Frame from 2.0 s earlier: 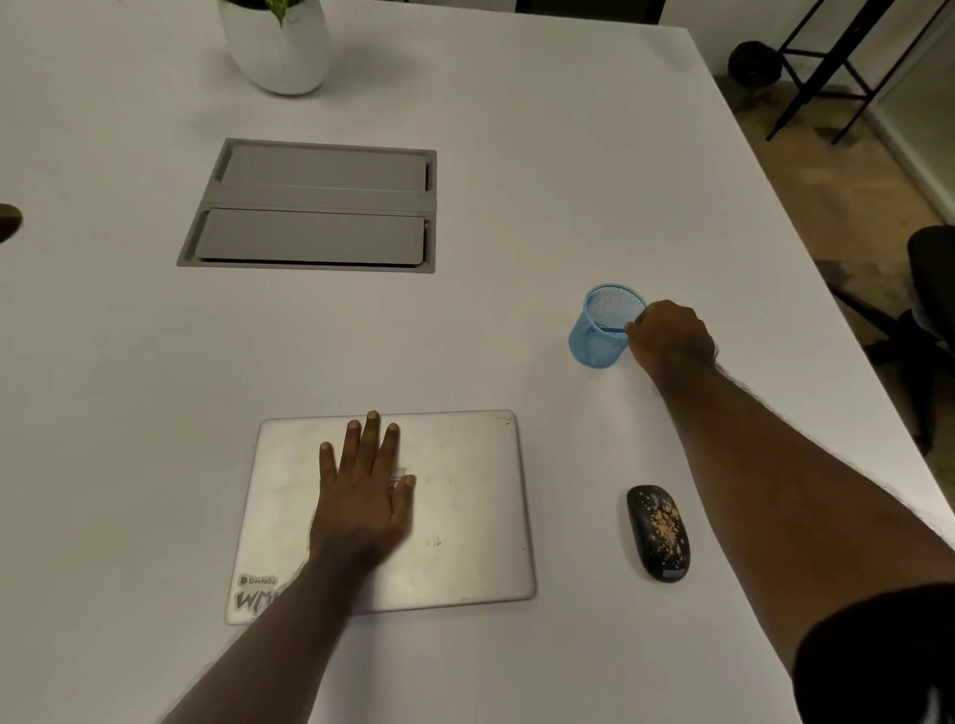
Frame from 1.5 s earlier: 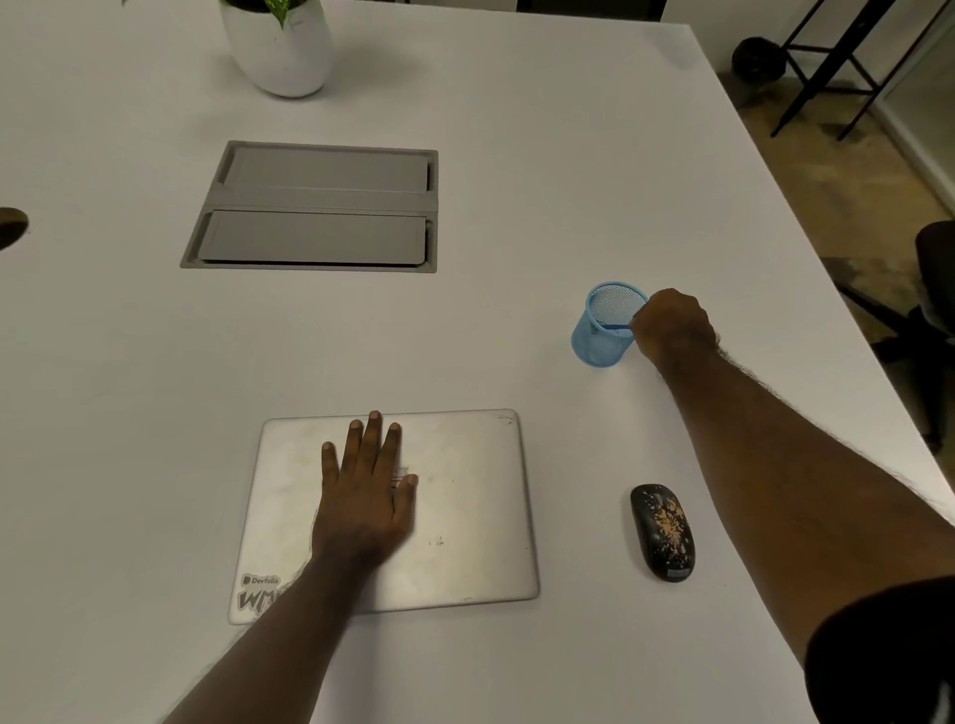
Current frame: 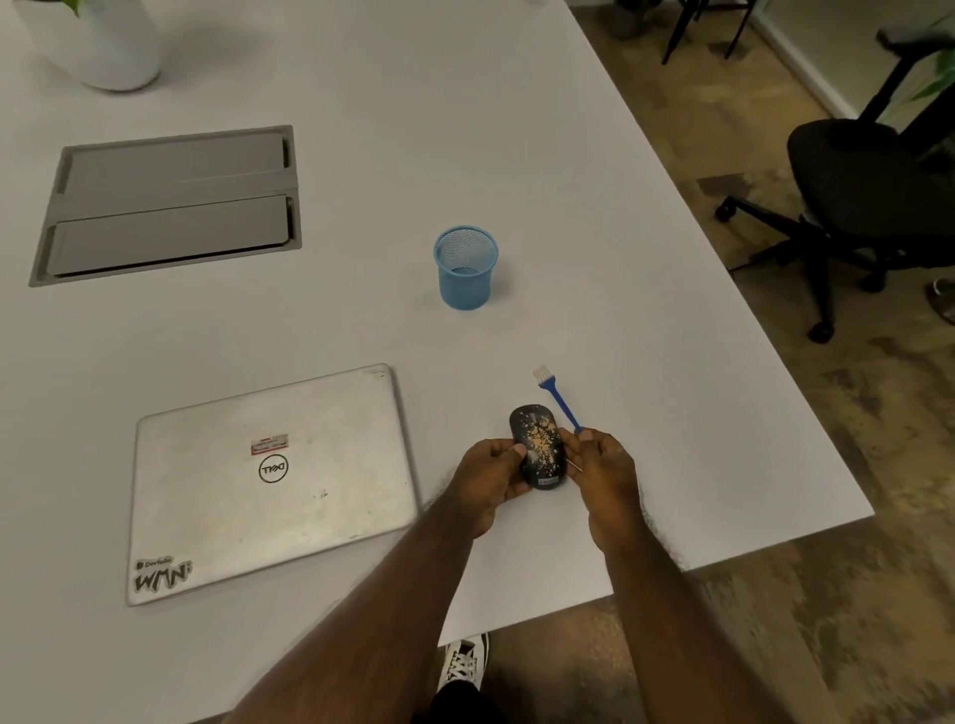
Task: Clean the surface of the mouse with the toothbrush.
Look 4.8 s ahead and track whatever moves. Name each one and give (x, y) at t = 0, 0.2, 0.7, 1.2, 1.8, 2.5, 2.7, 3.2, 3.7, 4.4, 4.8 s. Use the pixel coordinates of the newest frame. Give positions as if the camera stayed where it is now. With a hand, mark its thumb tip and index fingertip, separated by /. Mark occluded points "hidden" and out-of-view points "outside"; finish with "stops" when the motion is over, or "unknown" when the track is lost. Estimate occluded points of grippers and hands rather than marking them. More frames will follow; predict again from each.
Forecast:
blue toothbrush with white bristles: (561, 402) (574, 412) (615, 480) outside outside outside outside outside outside outside outside
black computer mouse: (537, 445) (548, 458) (575, 517) outside outside outside outside outside outside outside outside
left hand: (519, 449)/(529, 450) (534, 465)/(544, 453) (549, 499)/(593, 507) (616, 707)/outside outside outside outside outside outside outside outside
right hand: (582, 435)/(568, 429) (596, 445)/(580, 439) (654, 524)/(631, 516) outside outside outside outside outside outside outside outside

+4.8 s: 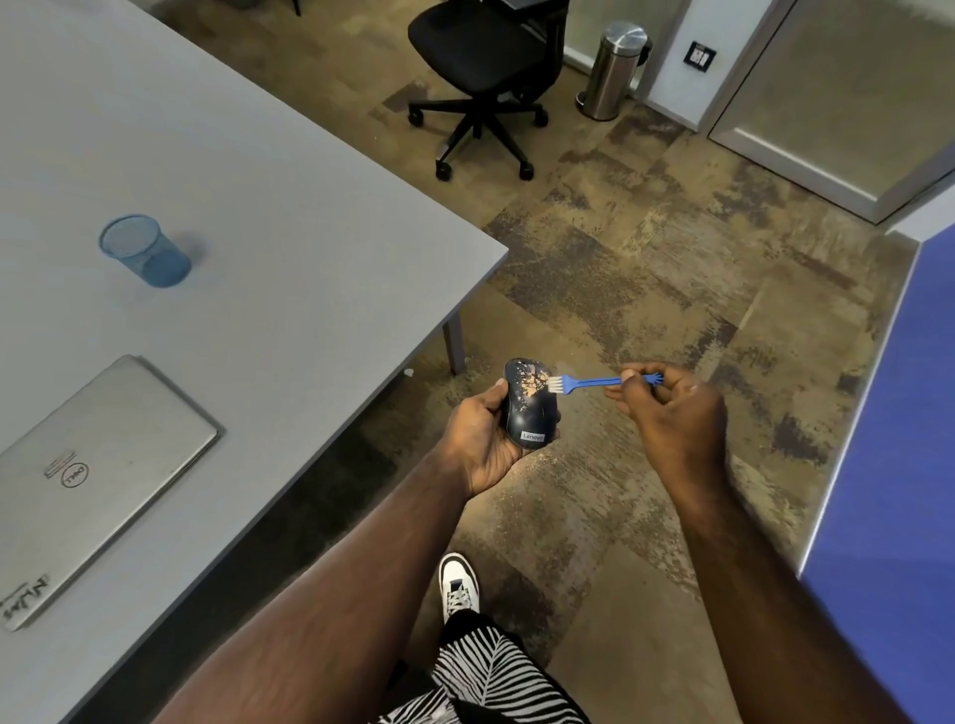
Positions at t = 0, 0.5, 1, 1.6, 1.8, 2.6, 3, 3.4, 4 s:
blue toothbrush with white bristles: (603, 382) (619, 366) (613, 369) (609, 352) (591, 357) (592, 397) (595, 397) (631, 384) (623, 382)
black computer mouse: (531, 402) (534, 408) (540, 411) (546, 415) stops
left hand: (502, 388)/(539, 394) (509, 393)/(543, 401) (514, 394)/(548, 402) (522, 396)/(557, 403) stops
right hand: (630, 372)/(625, 371) (641, 359)/(640, 358) (634, 357)/(627, 358) (633, 342)/(629, 338) (611, 346)/(607, 342) (614, 386)/(609, 378) (620, 382)/(616, 376) (653, 370)/(648, 365) (644, 374)/(641, 363)

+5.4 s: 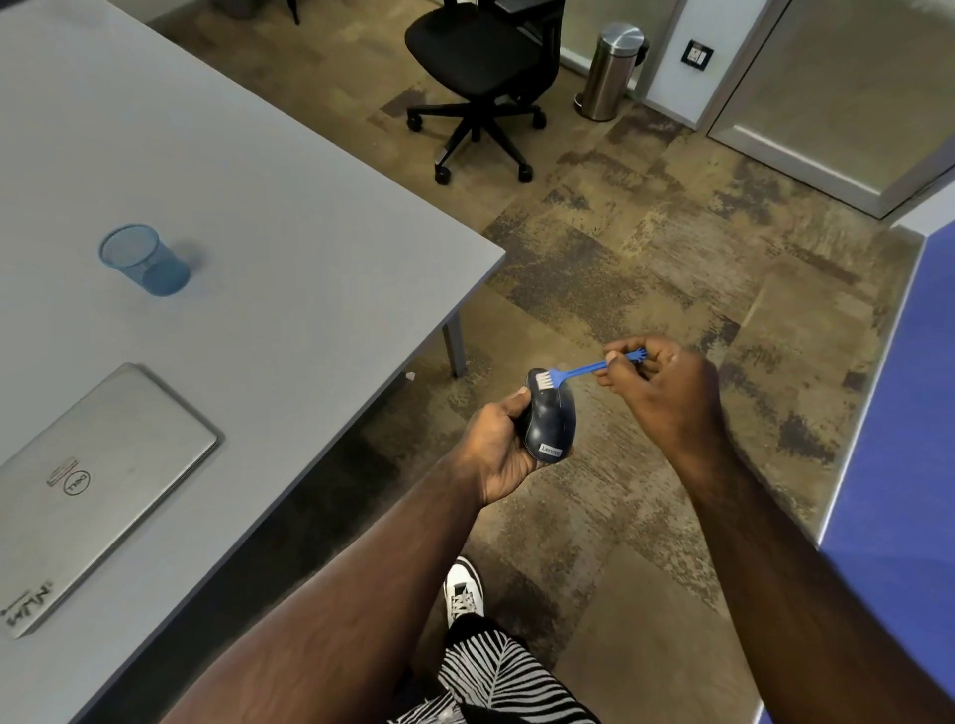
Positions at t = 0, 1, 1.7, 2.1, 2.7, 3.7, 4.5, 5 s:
blue toothbrush with white bristles: (589, 369) (576, 413) (613, 368) (602, 388) (611, 388) (607, 371) (601, 400) (583, 389)
black computer mouse: (549, 417) (547, 413) (547, 416) (542, 416) (531, 404) (538, 413) stops
left hand: (526, 396)/(559, 398) (525, 394)/(558, 397) (518, 396)/(557, 400) (514, 397)/(555, 403) (502, 390)/(550, 393) (510, 394)/(553, 404) (515, 393)/(550, 399) (521, 399)/(550, 387)
right hand: (614, 354)/(607, 347) (595, 393)/(591, 390) (633, 356)/(625, 347) (629, 376)/(618, 375) (638, 379)/(628, 370) (633, 361)/(621, 355) (625, 383)/(612, 383) (605, 380)/(587, 382)

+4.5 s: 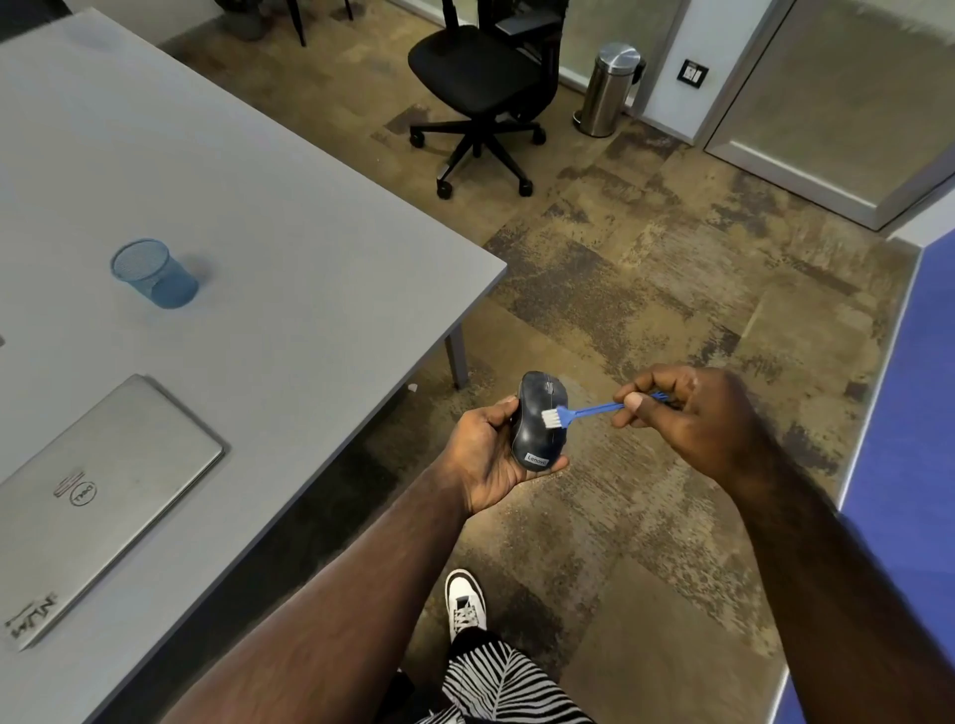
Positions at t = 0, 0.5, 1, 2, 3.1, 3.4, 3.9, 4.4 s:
blue toothbrush with white bristles: (603, 409) (585, 398) (583, 435) (603, 385) (598, 384) (597, 383) (588, 382) (596, 373)
left hand: (518, 403)/(553, 408) (524, 409)/(552, 396) (515, 400)/(542, 392) (509, 402)/(549, 406) (513, 413)/(546, 415) stops
right hand: (626, 393)/(613, 392) (606, 389)/(589, 392) (610, 424)/(588, 424) (631, 383)/(614, 384) (625, 374)/(609, 374) (624, 371)/(608, 374) (612, 375)/(593, 372) (621, 367)/(601, 366)

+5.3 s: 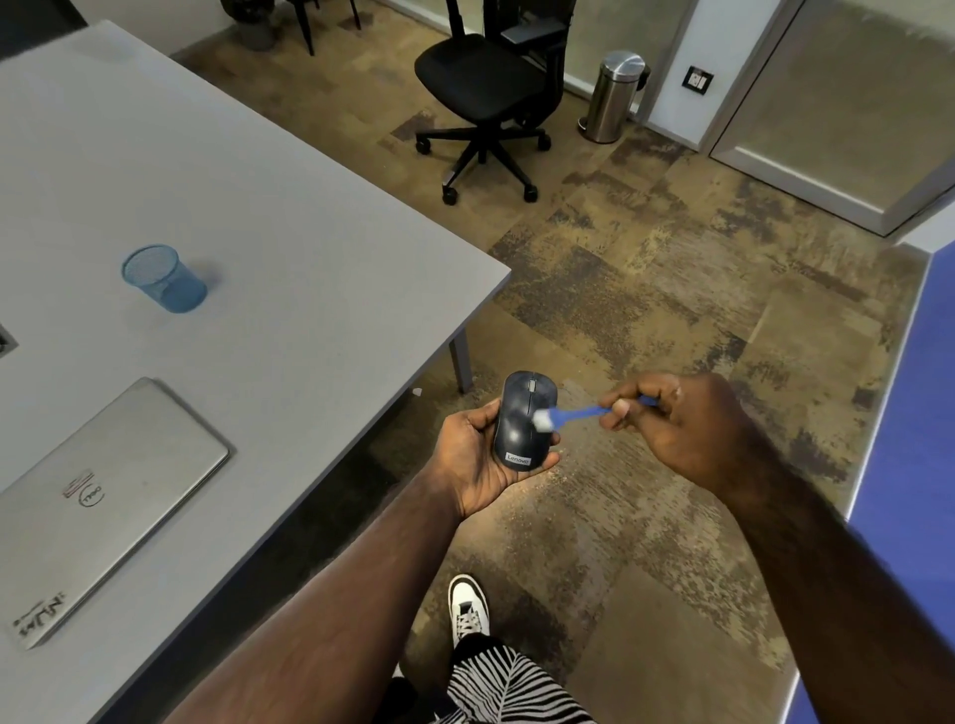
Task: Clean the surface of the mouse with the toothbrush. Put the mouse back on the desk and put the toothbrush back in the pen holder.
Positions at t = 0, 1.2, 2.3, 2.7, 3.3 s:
blue toothbrush with white bristles: (592, 412) (532, 335) (261, 323) (268, 330) (263, 317)
black computer mouse: (524, 421) (438, 399) (248, 358) (261, 361) (255, 361)
left hand: (501, 409)/(542, 409) (425, 390)/(454, 383) (243, 361)/(244, 360) (254, 365)/(257, 368) (224, 369)/(224, 368)
right hand: (617, 405)/(597, 400) (560, 346)/(543, 347) (273, 335)/(267, 340) (281, 337)/(281, 346) (279, 321)/(283, 325)

